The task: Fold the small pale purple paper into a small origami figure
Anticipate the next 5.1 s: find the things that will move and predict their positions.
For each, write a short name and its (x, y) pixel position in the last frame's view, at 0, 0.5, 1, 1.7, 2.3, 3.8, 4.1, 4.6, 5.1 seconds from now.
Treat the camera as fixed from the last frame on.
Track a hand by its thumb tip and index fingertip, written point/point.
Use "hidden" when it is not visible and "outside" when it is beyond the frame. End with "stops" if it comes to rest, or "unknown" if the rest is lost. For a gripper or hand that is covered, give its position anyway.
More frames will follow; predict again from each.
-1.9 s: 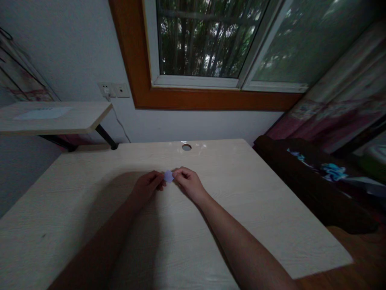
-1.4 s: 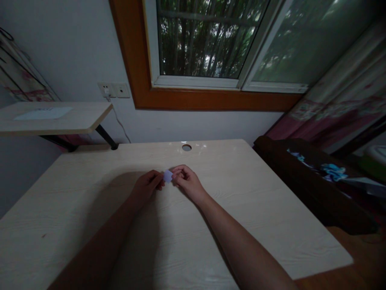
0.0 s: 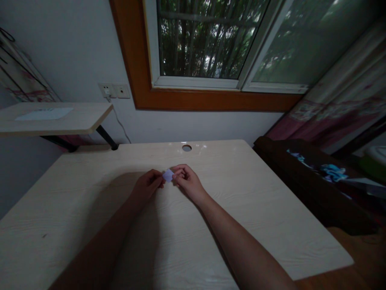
right hand: (173, 176)/(174, 170) (173, 176)/(174, 170) (173, 177)/(174, 171) (172, 178)/(172, 173) (171, 179)/(171, 176) (172, 176)/(177, 177) (171, 176)/(173, 178) stops

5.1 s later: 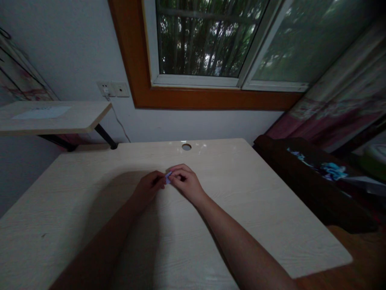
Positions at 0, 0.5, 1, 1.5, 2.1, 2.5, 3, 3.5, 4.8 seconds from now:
left hand: (165, 180)/(165, 182) (166, 181)/(165, 183) (165, 180)/(165, 183) (165, 180)/(166, 173) (167, 182)/(166, 178) (166, 181)/(164, 178) (164, 177)/(163, 179) (163, 179)/(163, 177) (163, 177)/(166, 176)

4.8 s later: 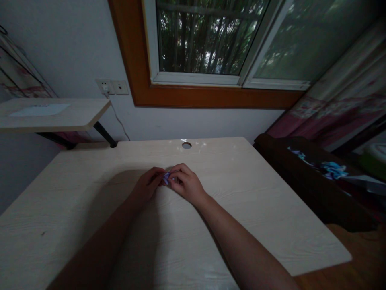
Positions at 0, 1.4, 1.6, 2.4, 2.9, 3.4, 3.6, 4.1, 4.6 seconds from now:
right hand: (169, 182)/(168, 180) (174, 174)/(172, 171) (173, 175)/(173, 172) (173, 176)/(171, 174) (171, 177)/(170, 170) (172, 177)/(171, 175) (171, 177)/(171, 175) (172, 178)/(171, 175) (172, 180)/(170, 175)

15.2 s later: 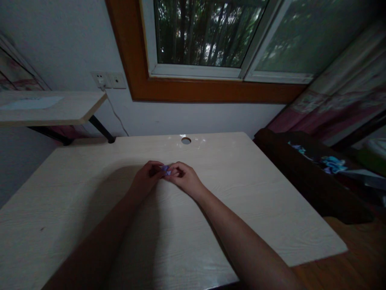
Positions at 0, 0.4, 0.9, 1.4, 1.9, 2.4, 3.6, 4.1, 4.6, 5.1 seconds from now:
right hand: (166, 178)/(168, 172) (169, 177)/(168, 174) (171, 175)/(167, 175) (170, 174)/(169, 171) (170, 174)/(171, 164) (171, 175)/(168, 167) (171, 174)/(166, 172) (171, 175)/(166, 173) (169, 177)/(166, 171) (171, 174)/(168, 168)

